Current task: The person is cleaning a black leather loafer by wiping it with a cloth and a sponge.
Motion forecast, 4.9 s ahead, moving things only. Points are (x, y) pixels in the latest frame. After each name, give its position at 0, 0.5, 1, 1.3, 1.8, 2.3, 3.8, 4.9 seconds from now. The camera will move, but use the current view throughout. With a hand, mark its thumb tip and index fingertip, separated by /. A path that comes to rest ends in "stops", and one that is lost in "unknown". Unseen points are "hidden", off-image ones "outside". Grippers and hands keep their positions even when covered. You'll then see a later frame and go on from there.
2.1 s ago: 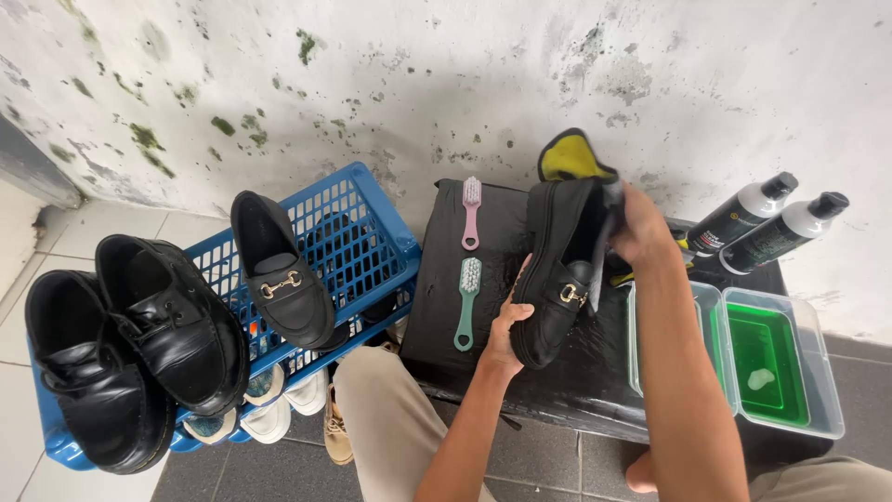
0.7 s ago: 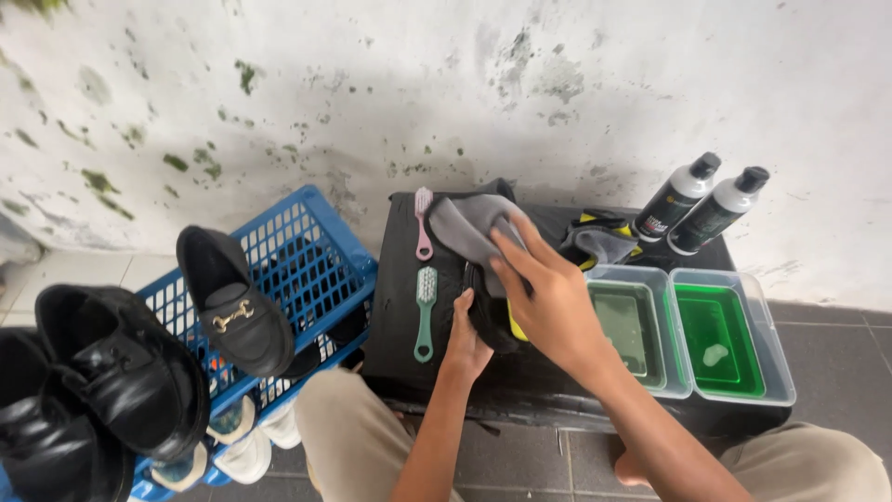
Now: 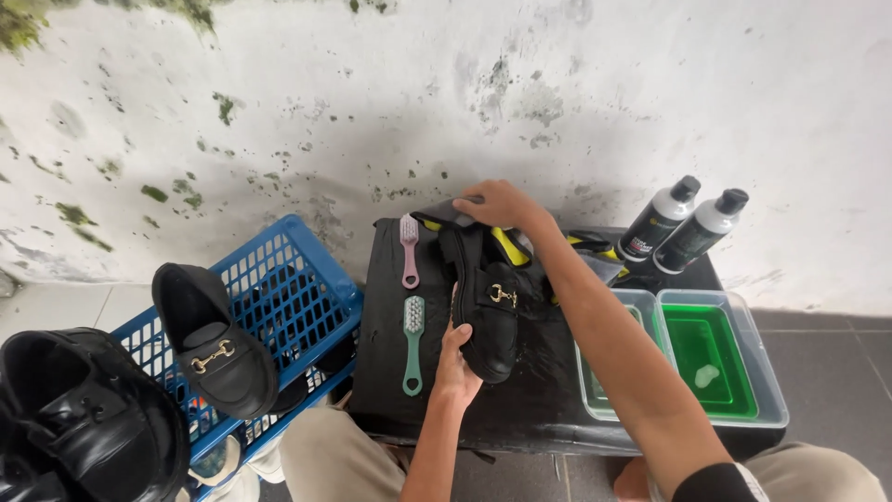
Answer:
black leather loafer with gold buckle: (485, 293) (493, 298) (476, 288) (466, 289) (469, 291) (472, 294) (457, 294) (471, 290)
grey and yellow cloth: (474, 223) (497, 227) (508, 253) (526, 293) (485, 162) (444, 219) (524, 374) (518, 285)
left hand: (468, 325)/(463, 291) (474, 326)/(469, 285) (448, 312)/(454, 287) (439, 303)/(457, 287) (443, 309)/(457, 291) (429, 300)/(461, 289) (449, 327)/(472, 316) (452, 327)/(471, 309)
right hand: (452, 206)/(459, 207) (480, 195)/(505, 205) (504, 230)/(504, 247) (533, 252)/(529, 281) (495, 171)/(498, 163) (434, 229)/(447, 230) (574, 368)/(576, 374) (539, 276)/(527, 300)

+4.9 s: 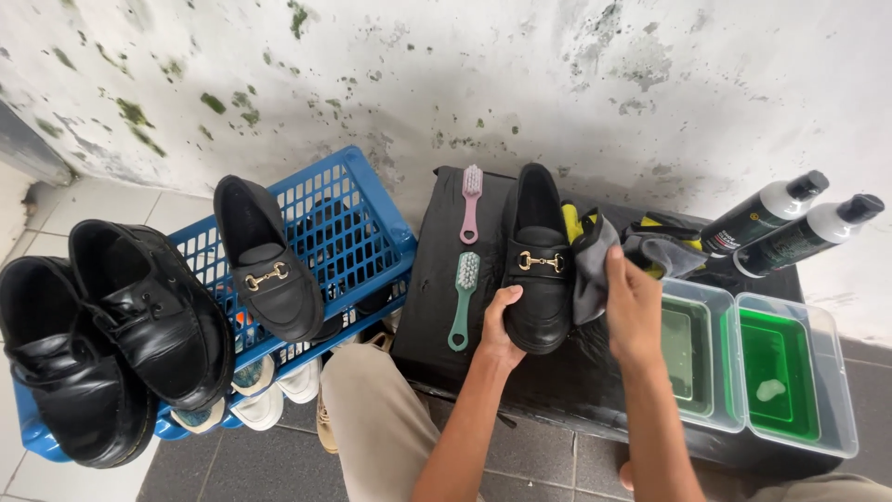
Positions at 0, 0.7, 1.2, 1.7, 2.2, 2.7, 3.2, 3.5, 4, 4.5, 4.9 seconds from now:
black leather loafer with gold buckle: (538, 258) (545, 261) (542, 233) (544, 264) (546, 232) (543, 243) (544, 255) (549, 257) (549, 260) (546, 269) (556, 259)
grey and yellow cloth: (592, 262) (541, 386) (539, 302) (526, 359) (543, 287) (534, 311) (492, 312) (569, 371) (526, 331) (594, 453) (654, 270)
left hand: (512, 294)/(533, 278) (531, 292)/(573, 294) (522, 287)/(544, 289) (512, 288)/(531, 291) (494, 284)/(525, 283) (496, 276)/(534, 273) (490, 271)/(539, 265) (492, 274)/(549, 265) (516, 268)/(556, 263) (546, 303)/(524, 247) (588, 319)/(528, 256)
right hand: (619, 256)/(599, 279) (554, 433)/(544, 433) (506, 328)/(516, 289) (522, 405)/(510, 379) (528, 337)/(527, 304) (548, 351)/(545, 315) (501, 341)/(486, 321) (586, 371)/(560, 364) (517, 375)/(509, 343) (620, 467)/(590, 420) (710, 259)/(696, 291)

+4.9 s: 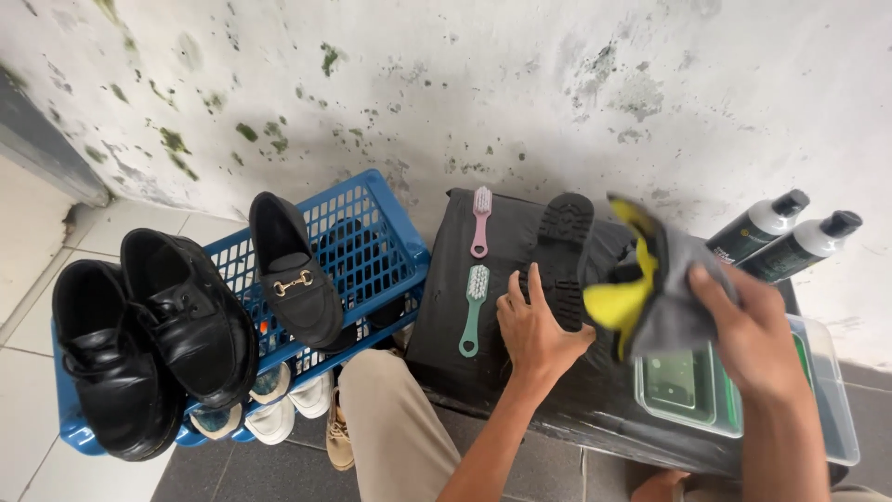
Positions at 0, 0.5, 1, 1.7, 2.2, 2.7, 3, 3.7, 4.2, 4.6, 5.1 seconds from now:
grey and yellow cloth: (648, 279) (563, 209) (549, 258) (550, 287) (554, 273) (573, 308) (555, 300) (584, 205) (580, 253) (572, 288) (598, 203)
left hand: (590, 328)/(534, 268) (569, 327)/(509, 278) (576, 332)/(503, 288) (573, 331)/(517, 296) (576, 334)/(504, 292) stops
right hand: (698, 268)/(687, 298) (557, 234)/(554, 210) (564, 299)/(543, 281) (549, 307)/(550, 318) (552, 266)/(535, 263) (536, 298)/(515, 284) (535, 309)/(547, 304) (584, 212)/(573, 198) (563, 245)/(555, 224) (557, 305)/(542, 293) (596, 231)/(582, 204)

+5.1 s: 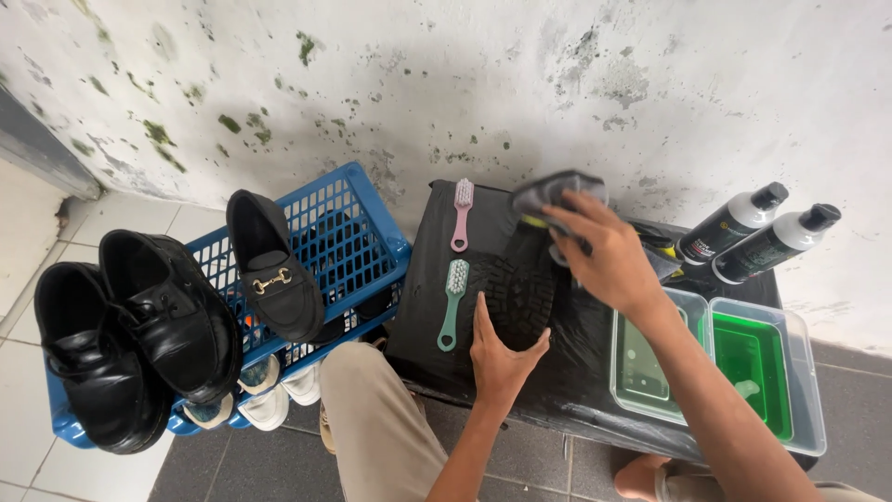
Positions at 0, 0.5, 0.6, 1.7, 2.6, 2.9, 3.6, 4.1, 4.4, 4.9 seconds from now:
grey and yellow cloth: (560, 205) (550, 218) (548, 233) (530, 263) (539, 269) (534, 268) (527, 253) (566, 248) (566, 211) (560, 203)
right hand: (559, 233)/(545, 206) (545, 253)/(529, 223) (549, 257)/(534, 246) (514, 284)/(524, 253) (544, 275)/(543, 246) (540, 275)/(537, 248) (518, 254)/(515, 239) (587, 241)/(578, 207) (569, 229)/(558, 207) (573, 216)/(555, 192)

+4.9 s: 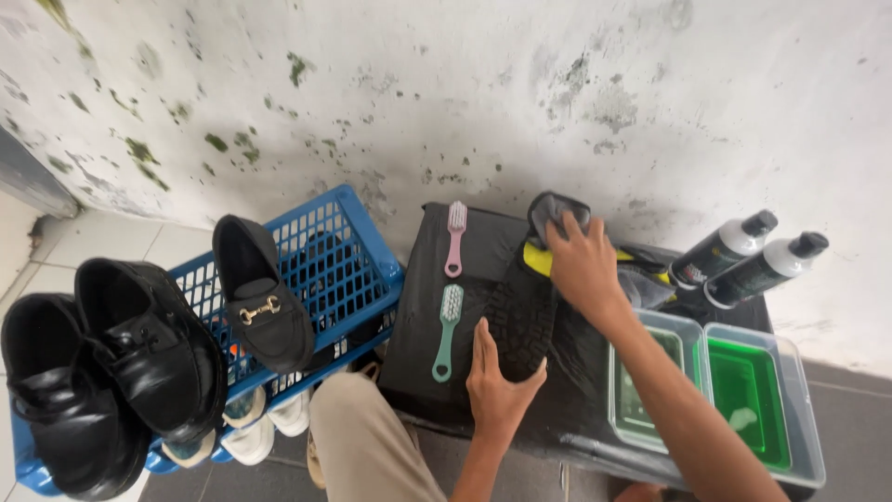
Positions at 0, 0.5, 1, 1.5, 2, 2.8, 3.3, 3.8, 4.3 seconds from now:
grey and yellow cloth: (556, 231) (552, 240) (525, 360) (542, 217) (537, 241) (541, 345) (541, 317) (565, 286) (531, 246)
right hand: (569, 245)/(552, 221) (550, 258)/(537, 239) (522, 385)/(518, 381) (538, 216)/(538, 194) (541, 248)/(531, 241) (532, 336)/(540, 355) (526, 308)/(542, 322) (563, 262)/(562, 286) (522, 233)/(540, 256)

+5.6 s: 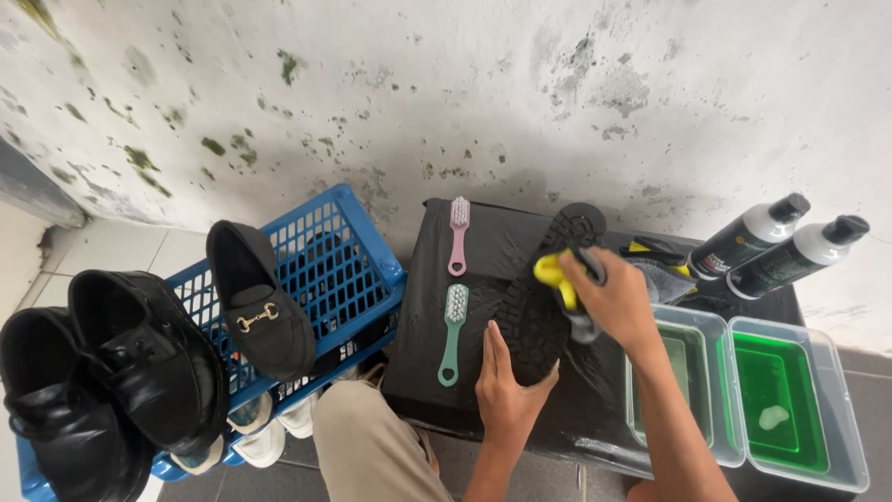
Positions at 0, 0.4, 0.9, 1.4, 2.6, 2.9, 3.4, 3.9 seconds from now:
black leather loafer with gold buckle: (546, 294) (554, 279) (547, 298) (552, 291) (528, 284) (531, 275) stops
grey and yellow cloth: (571, 284) (531, 311) (571, 286) (532, 379) (615, 291) (538, 331) (547, 363) (606, 345)
left hand: (556, 363)/(492, 325) (546, 369)/(493, 327) (558, 368)/(493, 330) (551, 372)/(489, 330) (504, 341)/(493, 334) (500, 342)/(501, 339) (537, 321)/(493, 297) (529, 312)/(494, 288)
right hand: (563, 258)/(585, 286) (524, 310)/(540, 313) (567, 286)/(570, 264) (522, 382)/(525, 391) (625, 290)/(623, 283) (509, 340)/(540, 321) (517, 370)/(537, 366) (594, 353)/(620, 326)

